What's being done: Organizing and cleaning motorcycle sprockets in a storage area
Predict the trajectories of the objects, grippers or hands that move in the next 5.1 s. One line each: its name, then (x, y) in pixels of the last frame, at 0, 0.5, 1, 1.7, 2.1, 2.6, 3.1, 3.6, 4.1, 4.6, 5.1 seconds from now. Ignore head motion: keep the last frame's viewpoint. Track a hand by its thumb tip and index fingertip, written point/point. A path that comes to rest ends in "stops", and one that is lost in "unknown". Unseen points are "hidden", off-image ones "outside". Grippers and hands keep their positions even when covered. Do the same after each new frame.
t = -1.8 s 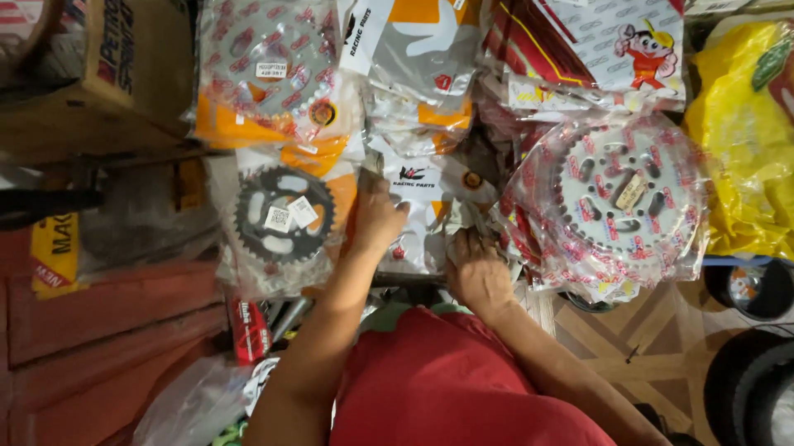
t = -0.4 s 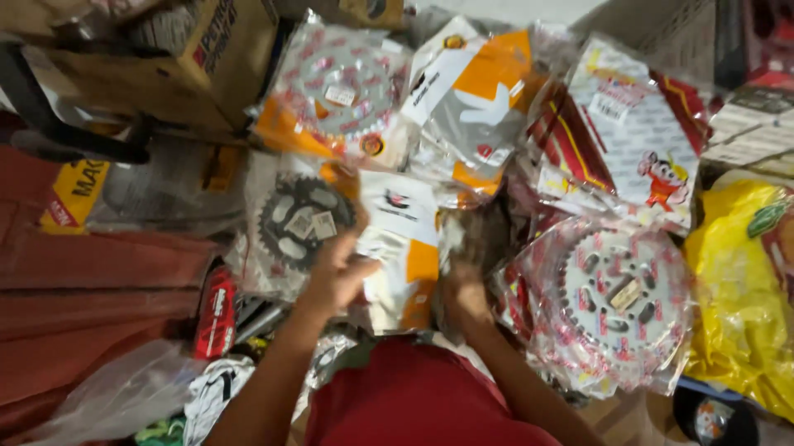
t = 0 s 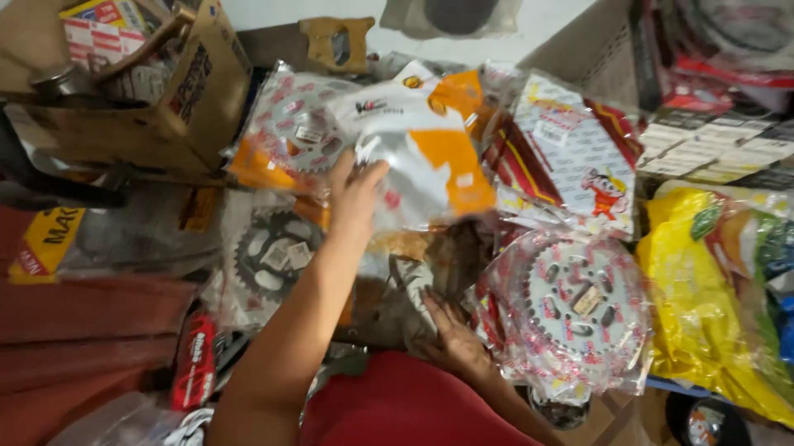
pale grey wiping cloth: (413, 295) (418, 293) (423, 309) (247, 295) (230, 227) (230, 221) (247, 225) (255, 231) (247, 236) (233, 233) (246, 236)
orange and white Racing Parts sprocket packet: (416, 155) (429, 137) (429, 137) (429, 137) (418, 123) (418, 132) (417, 210) (407, 290) (384, 288) stops
orange and white Racing Parts sprocket packet: (454, 92) (454, 92) (454, 92) (454, 92) (454, 92) (454, 92) (454, 92) (454, 92) (454, 92) (404, 145) (398, 196)
left hand: (381, 166)/(374, 157) (368, 262)/(365, 244) (326, 289)/(300, 275) (255, 317)/(244, 270) (289, 264)/(286, 237) (287, 264)/(288, 240) (297, 269)/(302, 240) (300, 269)/(303, 245) (298, 269)/(298, 244) (293, 258)/(288, 236) (283, 268)/(282, 244)
right hand: (420, 343)/(425, 296) (421, 342)/(426, 299) (429, 343)/(435, 301) (350, 275)/(348, 275) (437, 166)/(427, 183) (427, 180)/(430, 193) (430, 249)/(428, 249) (406, 304)/(410, 323) (406, 289)/(414, 282) (437, 203)/(441, 221) (422, 229)/(426, 235)

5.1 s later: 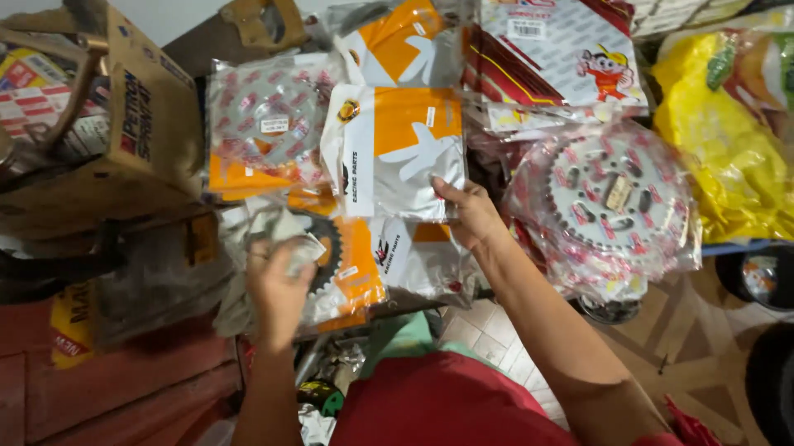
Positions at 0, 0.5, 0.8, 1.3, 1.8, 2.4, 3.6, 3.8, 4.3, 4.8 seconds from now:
pale grey wiping cloth: (267, 248) (411, 198) (430, 248) (299, 248) (302, 245) (374, 206) (405, 214) (409, 220) (408, 230) (398, 153)
orange and white Racing Parts sprocket packet: (399, 151) (428, 256) (430, 240) (409, 314) (409, 314) (409, 314) hidden hidden hidden hidden
orange and white Racing Parts sprocket packet: (399, 52) (399, 52) (399, 52) (399, 52) (393, 62) (408, 147) (432, 258) (429, 273) stops
black sprocket in clear bag: hidden hidden hidden hidden hidden (403, 76) (403, 76) (403, 76) (408, 102) (437, 164)
left hand: (313, 265)/(303, 243) (453, 228)/(449, 194) (428, 284)/(445, 270) (351, 272)/(337, 239) (351, 261)/(334, 236) (414, 236)/(407, 203) (420, 261)/(421, 235) (426, 256)/(426, 235) (427, 268)/(427, 244) (413, 171)/(411, 132)
right hand: (434, 178)/(440, 183) (445, 263)/(453, 264) (442, 270)/(450, 273) (417, 167)/(422, 177) (403, 118)/(415, 130) (451, 197)/(460, 203) (459, 250)/(462, 248) (438, 160)/(440, 171) (442, 142)/(456, 156) (442, 198)/(444, 197)

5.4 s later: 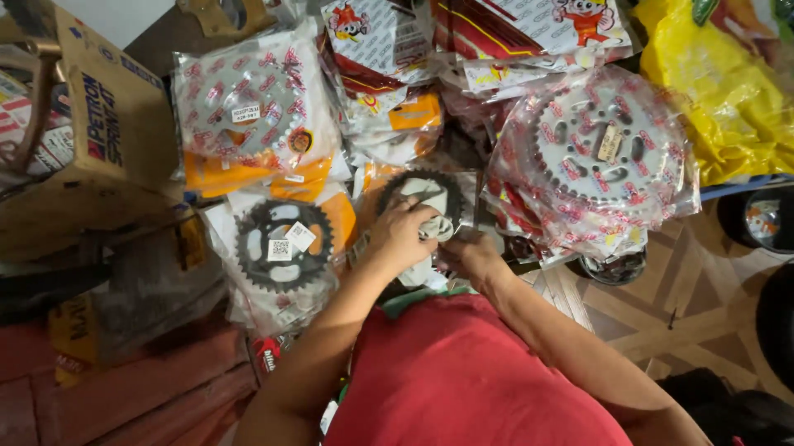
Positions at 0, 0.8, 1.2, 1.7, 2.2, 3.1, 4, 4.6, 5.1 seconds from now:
pale grey wiping cloth: (424, 223) (412, 219) (409, 226) (414, 222) (425, 248) (401, 224) (385, 205) (400, 217) (416, 254)
red and white SRS sprocket packet: (378, 40) (378, 40) (371, 42) (389, 83) (399, 105) (441, 229) (420, 239) (433, 253) (433, 253)
red and white SRS sprocket packet: hidden hidden hidden (361, 58) (361, 58) (361, 58) (361, 58) (353, 63) (367, 95)
left hand: (436, 240)/(439, 215) (431, 246)/(425, 221) (430, 248)/(425, 219) (431, 252)/(425, 222) (429, 288)/(426, 275) (414, 200)/(404, 171) (416, 248)/(414, 229) (439, 255)/(433, 229) (423, 277)/(435, 255)
right hand: (440, 240)/(445, 242) (378, 102)/(379, 113) (371, 81)/(373, 101) (407, 131)/(409, 132) (418, 126)/(424, 130) (436, 262)/(432, 256) (422, 245)/(441, 241) (368, 107)/(380, 127) (434, 150)/(425, 143)

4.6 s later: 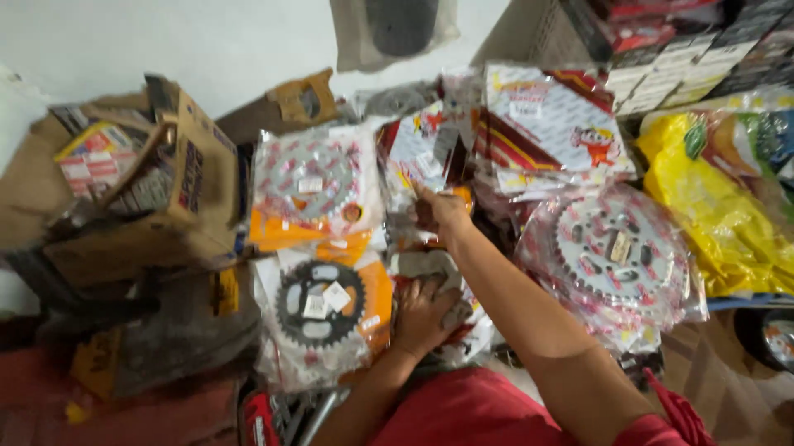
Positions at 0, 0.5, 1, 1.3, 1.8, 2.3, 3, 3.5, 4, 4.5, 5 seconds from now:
pale grey wiping cloth: (431, 279) (444, 311) (429, 231) (472, 248) (417, 256) (420, 264) (418, 270) (422, 272) (423, 285) (436, 337) (449, 290)
red and white SRS sprocket packet: (424, 149) (433, 172) (457, 259) (440, 271) (453, 289) (460, 310) (460, 310) (460, 310) (460, 310) hidden hidden
red and white SRS sprocket packet: hidden hidden (429, 151) (429, 151) (429, 151) (429, 151) (421, 148) (430, 184) (440, 212) (444, 246) (460, 280)
left hand: (461, 319)/(459, 294) (449, 335)/(462, 315) (441, 231)/(434, 199) (489, 290)/(498, 267) (437, 300)/(439, 270) (444, 309)/(439, 288) (444, 303)/(437, 286) (439, 307)/(437, 292) (444, 304)/(446, 286) (443, 351)/(442, 328) (473, 300)/(467, 279)
right hand: (416, 184)/(422, 201) (467, 226)/(459, 219) (452, 272)/(455, 263) (463, 299)/(466, 287) (469, 291)/(480, 274) (433, 205)/(441, 205) (423, 180)/(417, 187) (436, 219)/(440, 222) (451, 236)/(456, 246) (462, 275)/(461, 278) (466, 323)/(465, 324)

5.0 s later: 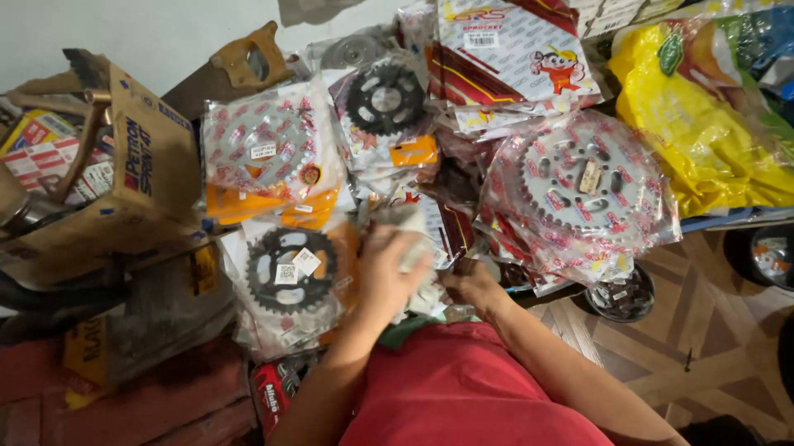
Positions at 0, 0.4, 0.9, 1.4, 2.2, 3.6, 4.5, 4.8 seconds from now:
pale grey wiping cloth: (409, 248) (399, 233) (409, 218) (398, 232) (383, 232) (432, 250) (409, 277) (412, 274)
red and white SRS sprocket packet: (428, 235) (429, 251) (431, 241) (412, 241) (412, 241) hidden hidden hidden
black sprocket in clear bag: (385, 99) (385, 99) (385, 99) (385, 99) (372, 105) (405, 255) stops
left hand: (435, 255)/(426, 234) (417, 237)/(413, 218) (435, 259)/(438, 241) (423, 260)/(417, 248) (417, 264)/(417, 246) (453, 231)/(450, 214) (421, 287)/(419, 269) (422, 282)/(419, 261)
right hand: (439, 278)/(440, 279) (427, 297)/(445, 297) (443, 288)/(463, 274) (418, 145)/(411, 151) (421, 130)/(432, 136) (435, 278)/(457, 251) (423, 156)/(445, 159) (416, 171)/(418, 173)

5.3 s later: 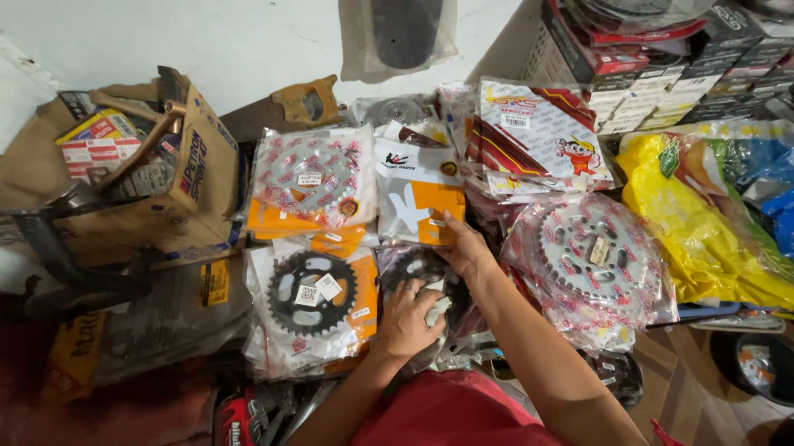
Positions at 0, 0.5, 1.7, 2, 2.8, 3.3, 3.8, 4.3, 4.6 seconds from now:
pale grey wiping cloth: (433, 306) (434, 323) (413, 306) (435, 276) (439, 291) (431, 287) (427, 293) (426, 305) (433, 302)
orange and white Racing Parts sprocket packet: (419, 196) (418, 227) (440, 286) (442, 285) (432, 283) (421, 283) stops
brown and white Otaka sprocket packet: (412, 134) (412, 134) (412, 134) (412, 134) (412, 134) (412, 134) (412, 134) (402, 174) (408, 203)
left hand: (440, 315)/(440, 298) (439, 328)/(441, 313) (423, 260)/(416, 245) (458, 245)/(450, 233) (446, 314)/(448, 292) (440, 313)/(441, 292) (441, 314)/(439, 290) (440, 314)/(433, 295) (439, 319)/(440, 302)
right hand: (442, 207)/(446, 215) (429, 252)/(439, 245) (452, 317)/(457, 314) (448, 316)/(455, 312) (458, 314)/(462, 319) (456, 321)/(468, 293) (434, 206)/(423, 213) (434, 208)/(426, 207) (443, 216)/(442, 224)

